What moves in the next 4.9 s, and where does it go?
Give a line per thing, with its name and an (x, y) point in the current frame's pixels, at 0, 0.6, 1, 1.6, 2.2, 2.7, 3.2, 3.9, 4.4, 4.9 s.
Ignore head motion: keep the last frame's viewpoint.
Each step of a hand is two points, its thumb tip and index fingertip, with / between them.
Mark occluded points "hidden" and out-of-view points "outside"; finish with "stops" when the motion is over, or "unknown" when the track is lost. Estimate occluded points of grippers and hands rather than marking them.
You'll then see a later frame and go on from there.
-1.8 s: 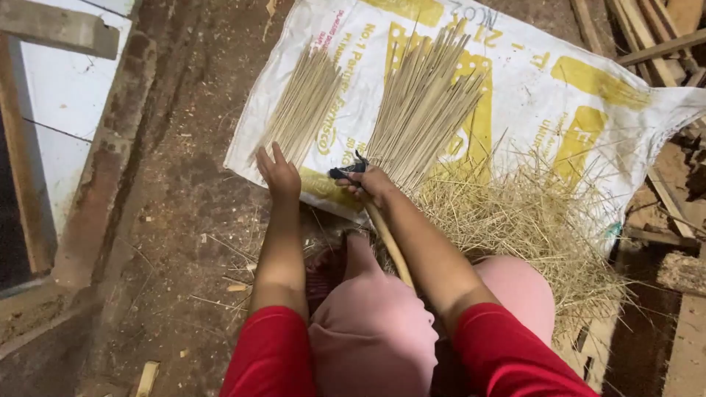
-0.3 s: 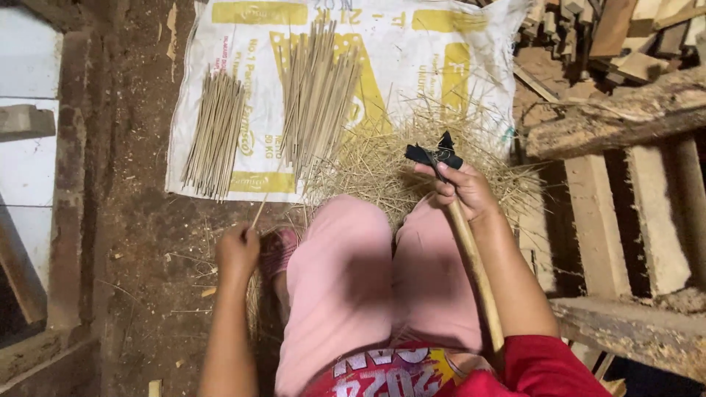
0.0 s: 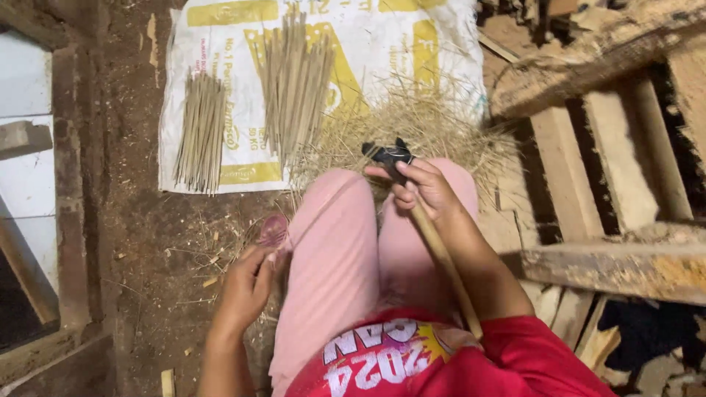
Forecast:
long wooden-handled knife: (437, 247) (427, 281) (424, 286) (418, 297) (427, 294) (428, 291) (419, 290) (462, 265) (467, 264) (481, 261)
thin bamboo stick: (287, 239) (378, 198) (380, 204) (386, 209) (385, 216) (390, 212) (384, 218) (384, 226) (375, 227) (340, 227)
left hand: (270, 261)/(281, 254) (338, 257)/(339, 254) (344, 258)/(349, 259) (351, 263)/(356, 261) (348, 270)/(355, 268) (349, 264)/(355, 263) (345, 261)/(347, 261) (343, 267)/(339, 268) (331, 269)/(332, 266) (328, 256)/(335, 261)
right hand: (404, 167)/(412, 178) (371, 219)/(371, 204) (375, 226)/(362, 203) (367, 246)/(366, 243) (375, 230)/(373, 221) (377, 232)/(377, 230) (371, 235)/(371, 230) (432, 187)/(430, 184) (430, 191)/(430, 185) (461, 177)/(461, 173)

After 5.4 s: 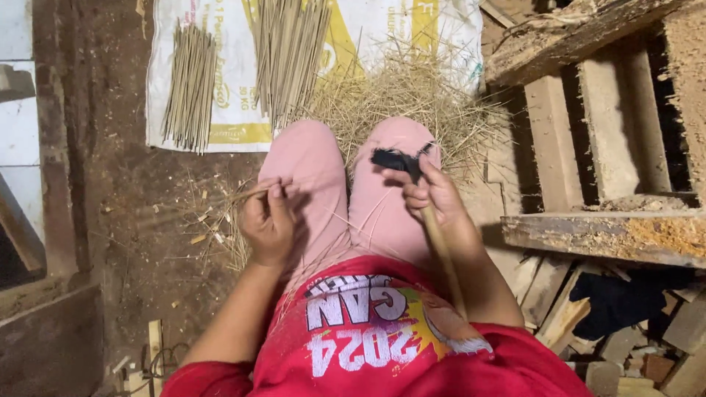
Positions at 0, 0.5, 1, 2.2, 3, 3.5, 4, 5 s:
long wooden-handled knife: (436, 235) (437, 236) (426, 233) (407, 255) (408, 247) (401, 261) (424, 239) (405, 247)
thin bamboo stick: (276, 184) (360, 179) (363, 180) (365, 184) (362, 186) (363, 188) (361, 197) (347, 205)
left hand: (281, 186)/(288, 184) (298, 224)/(297, 199) (327, 218)/(326, 216) (330, 233)/(335, 231) (329, 232)/(337, 226) (329, 237)/(341, 228) (324, 243)/(340, 236) (333, 226)/(332, 225)
right hand: (424, 153)/(404, 159) (407, 160)/(410, 145) (385, 160)/(385, 158) (353, 204)/(353, 196) (360, 189)/(355, 182) (355, 210)/(352, 204) (381, 178)/(379, 178) (358, 194)/(357, 184)

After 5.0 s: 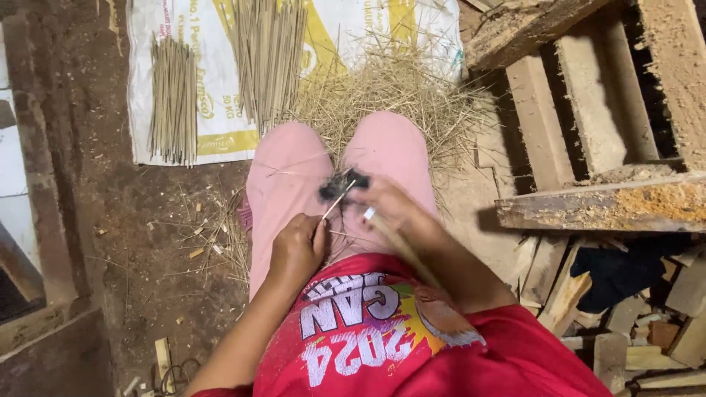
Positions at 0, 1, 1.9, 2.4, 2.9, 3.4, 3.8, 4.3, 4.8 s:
long wooden-handled knife: (397, 243) (396, 240) (453, 217) (427, 225) (381, 249) (432, 224) (400, 184) (289, 185) (278, 180)
thin bamboo stick: (336, 203) (352, 172) (350, 180) (345, 175) (348, 169) (340, 200) (226, 130) (189, 133) hidden
left hand: (323, 225)/(323, 224) (318, 226)/(324, 225) (307, 235)/(312, 234) (304, 222)/(306, 222) (316, 214)/(318, 214) (291, 250)/(295, 253) (182, 217)/(182, 209) (192, 181)/(189, 177) (195, 154)/(181, 140)
right hand: (347, 191)/(347, 182) (344, 185)/(342, 181) (415, 133)/(423, 131) (378, 145)/(382, 128) (330, 205)/(328, 200) (393, 148)/(390, 147) (370, 105)/(359, 102) (238, 147)/(240, 149) (231, 142)/(235, 143)

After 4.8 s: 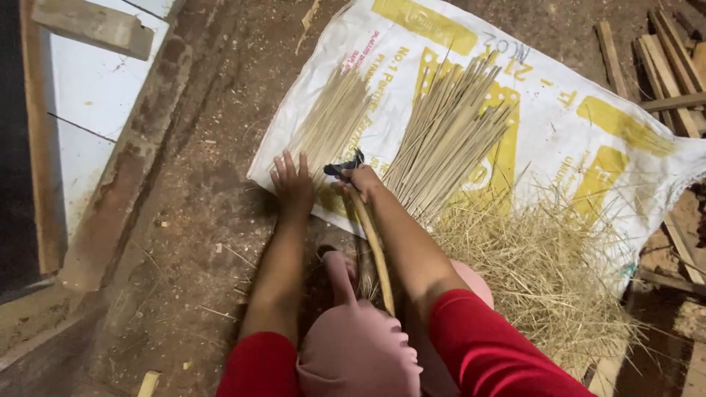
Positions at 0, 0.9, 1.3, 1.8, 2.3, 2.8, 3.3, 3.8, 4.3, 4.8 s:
long wooden-handled knife: (371, 237) (555, 393) outside outside outside outside outside outside outside outside
thin bamboo stick: hidden (396, 138) (441, 172) outside outside outside outside (540, 396) outside outside
left hand: (305, 171)/(303, 152) (376, 188)/(376, 184) (401, 208)/(398, 195) outside outside outside outside outside outside outside
right hand: (342, 170)/(344, 170) (544, 307)/(511, 295) (616, 374)/(581, 350) outside outside/(652, 394) outside (689, 383)/(703, 389) outside outside/(605, 391) (543, 394)/(538, 377)

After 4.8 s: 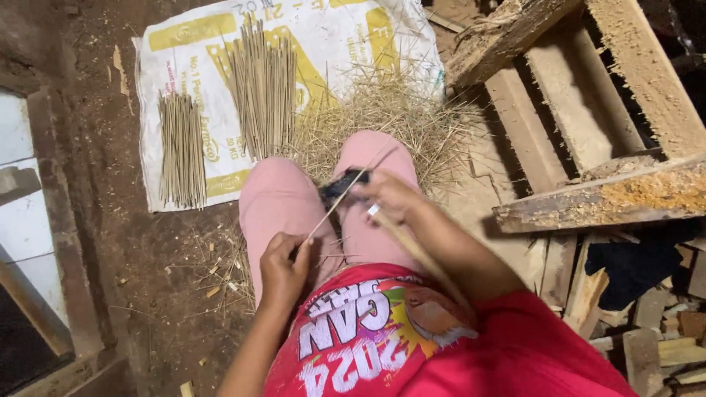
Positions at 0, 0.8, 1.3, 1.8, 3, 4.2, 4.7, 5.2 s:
long wooden-handled knife: (406, 243) (428, 231) (392, 252) (383, 252) (416, 244) (398, 244) (414, 246) (443, 222)
thin bamboo stick: (343, 195) (346, 194) (348, 184) (321, 204) (340, 212) (277, 239) (344, 189) (341, 201)
left hand: (309, 243)/(308, 243) (307, 244)/(306, 242) (311, 226)/(311, 228) (305, 225)/(305, 227) (327, 238)/(329, 240) (291, 227)/(301, 225) (312, 236)/(311, 233) (308, 247)/(309, 245)
right hand: (353, 188)/(349, 182) (373, 164)/(367, 158) (336, 202)/(335, 197) (328, 208)/(326, 199) (363, 180)/(368, 177) (348, 182)/(341, 178) (363, 162)/(358, 159) (416, 137)/(415, 136)

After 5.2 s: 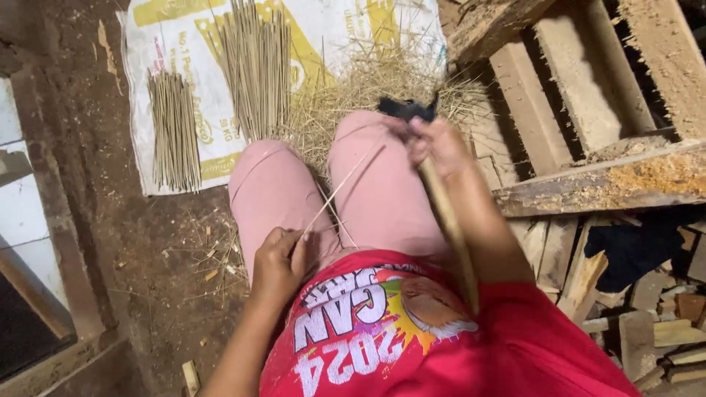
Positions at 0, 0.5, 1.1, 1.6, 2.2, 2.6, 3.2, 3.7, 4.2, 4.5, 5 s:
long wooden-handled knife: (445, 210) (428, 223) (392, 248) (409, 226) (423, 209) (416, 229) (405, 230) (429, 214) (396, 234) (420, 215) (445, 173)
thin bamboo stick: (338, 190) (337, 186) (340, 181) (336, 191) (340, 191) (337, 197) (326, 196) (352, 176) (336, 177) (328, 194) (251, 182)
left hand: (305, 238)/(306, 236) (308, 241)/(313, 231) (310, 243)/(316, 237) (306, 250)/(312, 239) (308, 255)/(321, 236) (301, 255)/(317, 241) (313, 226)/(316, 222) (304, 240)/(309, 236) (300, 237)/(303, 236) (273, 266)/(282, 262) (195, 285)/(202, 279)
right hand: (416, 120)/(416, 119) (371, 134)/(367, 130) (334, 202)/(335, 199) (353, 168)/(351, 159) (376, 131)/(372, 126) (360, 171)/(354, 168) (357, 169)/(354, 166) (389, 139)/(386, 135) (343, 186)/(338, 183) (373, 150)/(372, 153) (423, 78)/(405, 84)

